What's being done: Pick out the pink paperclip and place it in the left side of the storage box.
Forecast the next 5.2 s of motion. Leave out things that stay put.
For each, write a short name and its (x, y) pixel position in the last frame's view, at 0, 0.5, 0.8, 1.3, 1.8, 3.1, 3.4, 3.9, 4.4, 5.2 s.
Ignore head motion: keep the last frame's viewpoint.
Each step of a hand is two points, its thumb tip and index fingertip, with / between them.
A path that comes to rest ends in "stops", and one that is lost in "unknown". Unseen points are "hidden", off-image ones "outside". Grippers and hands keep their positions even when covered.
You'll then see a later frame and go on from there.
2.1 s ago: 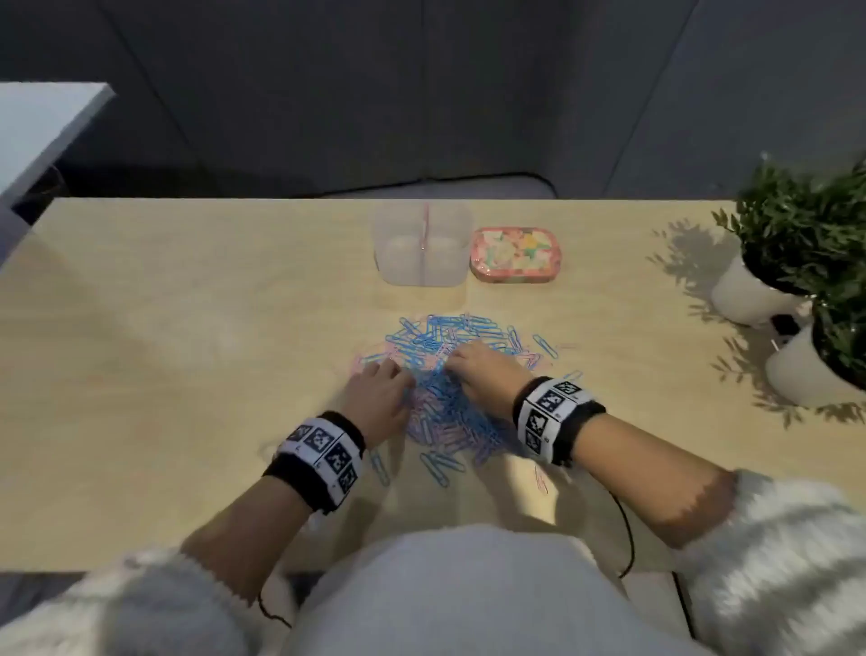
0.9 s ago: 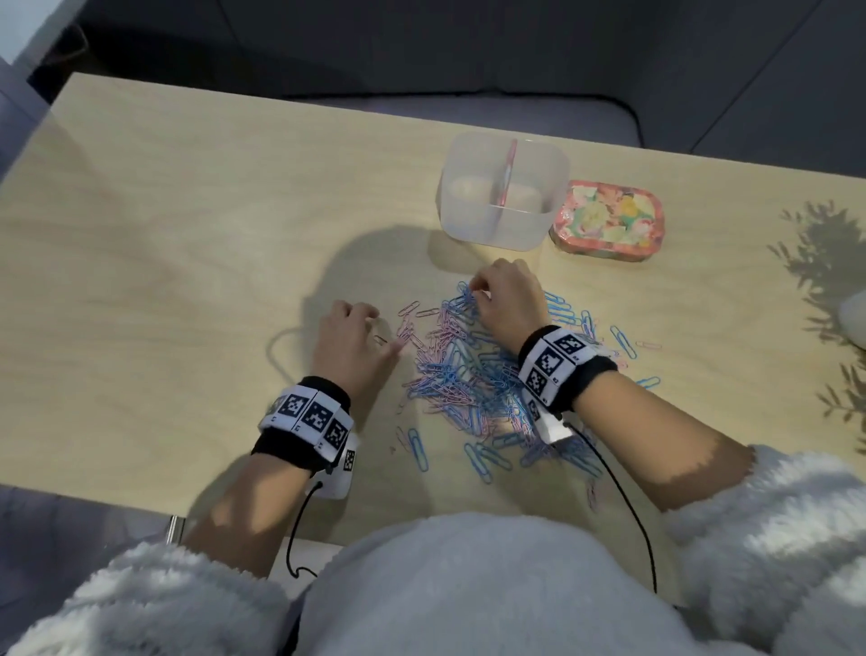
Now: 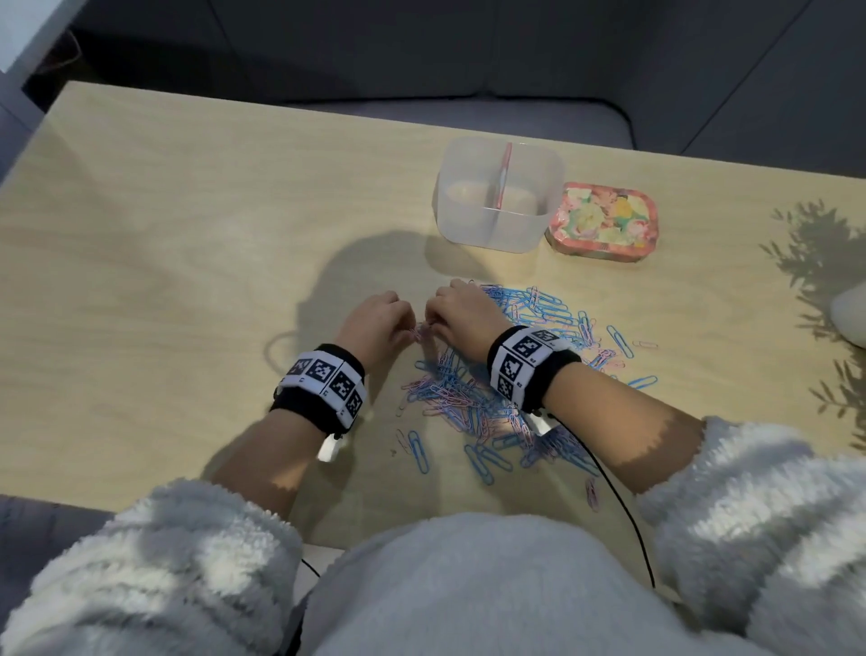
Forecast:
pink paperclip: (424, 329) (474, 198) hidden hidden hidden hidden hidden hidden hidden hidden
pink paperclip: (415, 334) (428, 333) (449, 224) hidden hidden hidden hidden hidden hidden hidden
left hand: (412, 334)/(408, 326) (415, 324)/(411, 323) (442, 239)/(437, 243) (458, 187)/(459, 191) (403, 336)/(385, 316) (444, 225)/(448, 225) (468, 172)/(470, 170) (401, 338)/(386, 336) (412, 337)/(404, 334) (432, 328)/(423, 324)
right hand: (425, 323)/(427, 314) (475, 190)/(476, 196) (484, 168)/(480, 180) (488, 266)/(472, 264) (496, 281)/(489, 280) (454, 336)/(452, 329) (484, 245)/(482, 243) (477, 194)/(471, 203) (504, 320)/(503, 320) (453, 334)/(445, 327)

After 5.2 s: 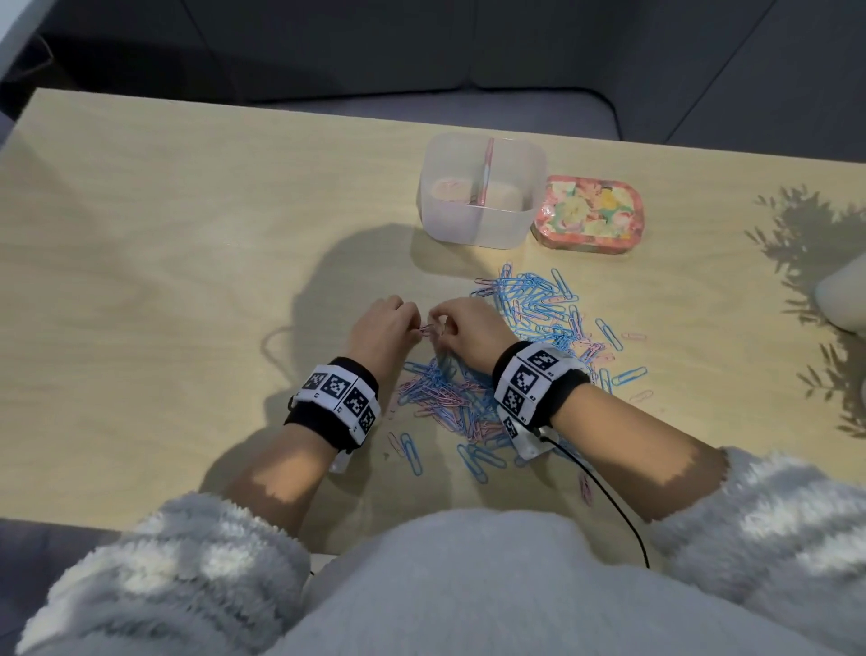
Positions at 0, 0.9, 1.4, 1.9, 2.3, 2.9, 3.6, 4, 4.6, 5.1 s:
left hand: (420, 328)/(411, 325) (453, 170)/(448, 176) (415, 233)/(419, 232) (400, 404)/(392, 394) (395, 396)/(392, 393) (409, 370)/(408, 365) (362, 357)/(375, 356) (384, 377)/(372, 390) (398, 368)/(396, 369) (420, 376)/(410, 368)
right hand: (441, 334)/(434, 327) (466, 329)/(474, 322) (464, 155)/(461, 167) (420, 384)/(422, 363) (480, 350)/(474, 349) (431, 382)/(429, 374) (450, 353)/(437, 348) (434, 418)/(449, 405) (450, 407)/(452, 408) (409, 447)/(418, 444)

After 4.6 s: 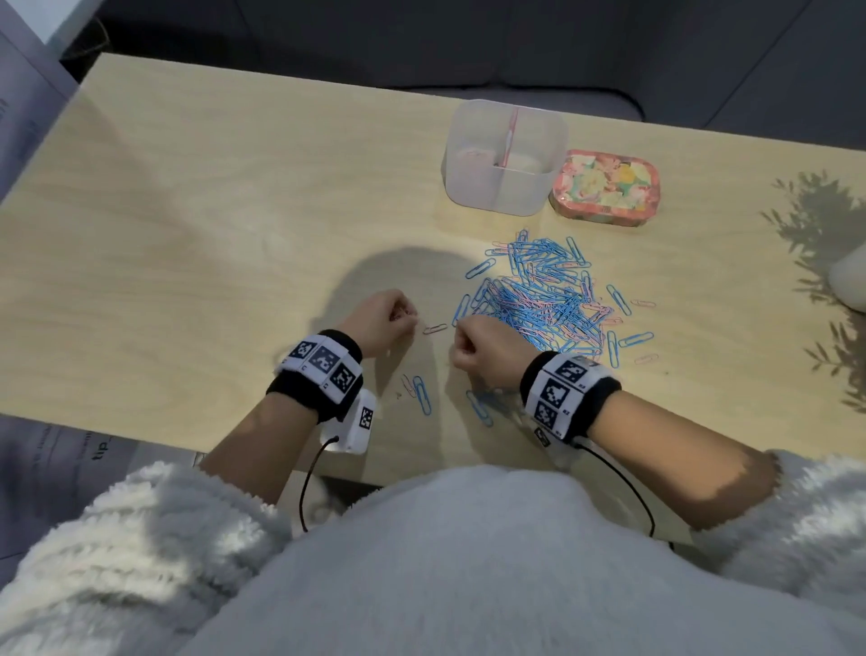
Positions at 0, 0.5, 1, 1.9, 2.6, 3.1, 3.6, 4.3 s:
left hand: (415, 315)/(413, 317) (435, 326)/(425, 319) (392, 308)/(388, 313) (496, 140)/(489, 130) (489, 266)/(491, 254) (502, 300)/(507, 295) (507, 248)/(503, 244) (476, 219)/(482, 218)
right hand: (461, 355)/(464, 355) (420, 388)/(429, 387) (401, 381)/(413, 366) (548, 209)/(546, 225) (535, 189)/(512, 197) (562, 278)/(550, 278) (540, 253)/(536, 249) (520, 250)/(531, 247)

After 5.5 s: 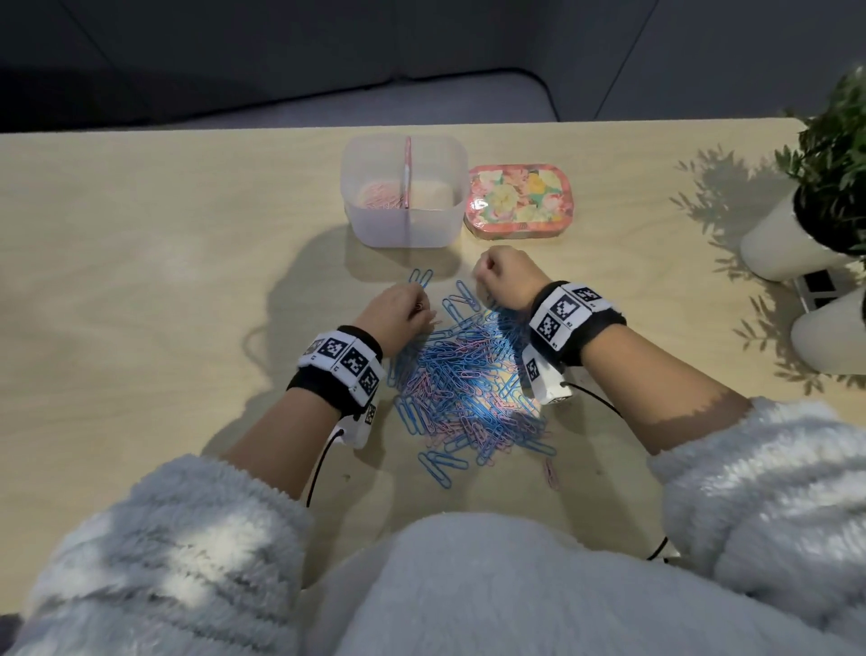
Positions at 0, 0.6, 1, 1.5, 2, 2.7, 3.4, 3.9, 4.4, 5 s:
left hand: (431, 308)/(423, 309) (458, 275)/(445, 292) (461, 296)/(453, 293) (457, 294)/(455, 305) (535, 304)/(524, 316) (513, 332)/(502, 323) (506, 296)/(511, 306) (508, 314)/(504, 312) (523, 324)/(520, 319) (522, 286)/(528, 292)
right hand: (482, 270)/(481, 282) (482, 290)/(484, 302) (554, 295)/(558, 309) (574, 304)/(583, 309) (574, 330)/(578, 333) (524, 318)/(538, 334) (543, 347)/(547, 336) (538, 346)/(546, 350) (570, 332)/(582, 345) (618, 319)/(613, 324)

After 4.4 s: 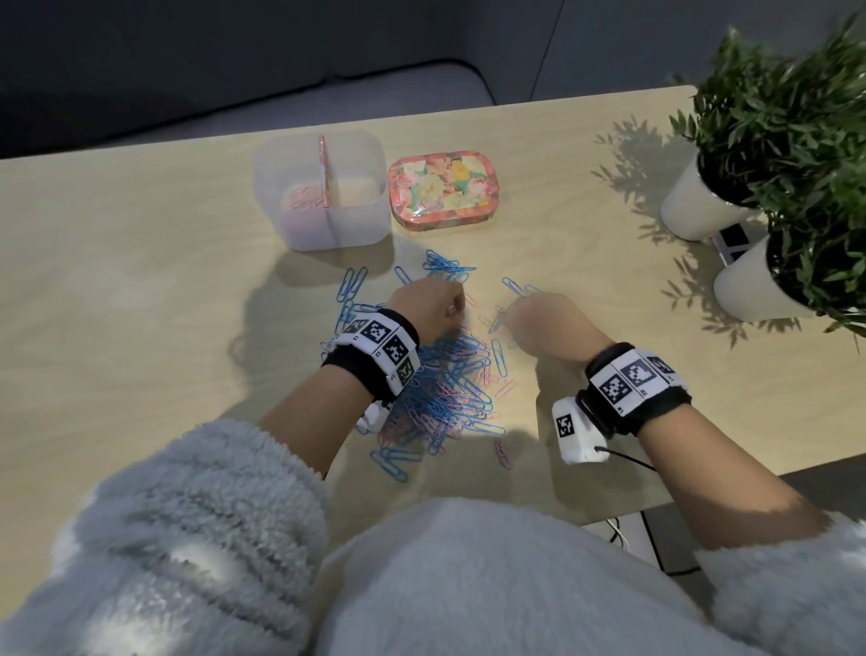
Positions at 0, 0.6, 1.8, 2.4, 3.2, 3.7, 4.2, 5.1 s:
left hand: (460, 310)/(459, 306) (454, 274)/(461, 279) (339, 167)/(336, 170) (255, 179)/(275, 164) (348, 349)/(352, 339) (392, 349)/(397, 325) (430, 306)/(432, 293) (410, 266)/(414, 273)
right hand: (508, 312)/(518, 324) (551, 294)/(545, 299) (479, 336)/(494, 332) (325, 177)/(330, 171) (330, 179)/(298, 172) (460, 311)/(450, 310) (458, 312)/(442, 301) (481, 264)/(479, 271)

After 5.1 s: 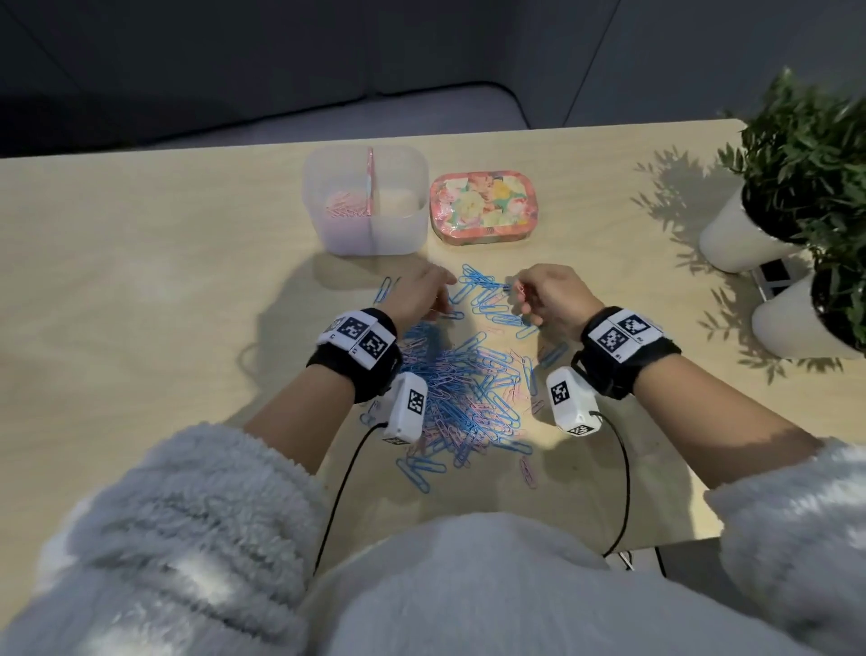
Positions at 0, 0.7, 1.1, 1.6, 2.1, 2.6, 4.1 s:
pink paperclip: (516, 288) (497, 296) (489, 283) hidden hidden hidden (474, 290)
left hand: (448, 278)/(453, 285) (466, 329)/(459, 334) (371, 315)/(383, 309) (354, 346)/(357, 342) (360, 357)/(357, 352) (342, 336)/(341, 334) (356, 305)/(362, 320)
right hand: (517, 282)/(515, 288) (495, 296)/(504, 308) (500, 295)/(485, 286) (387, 310)/(404, 321) (441, 322)/(444, 324) (384, 360)/(392, 344) (478, 290)/(472, 291)

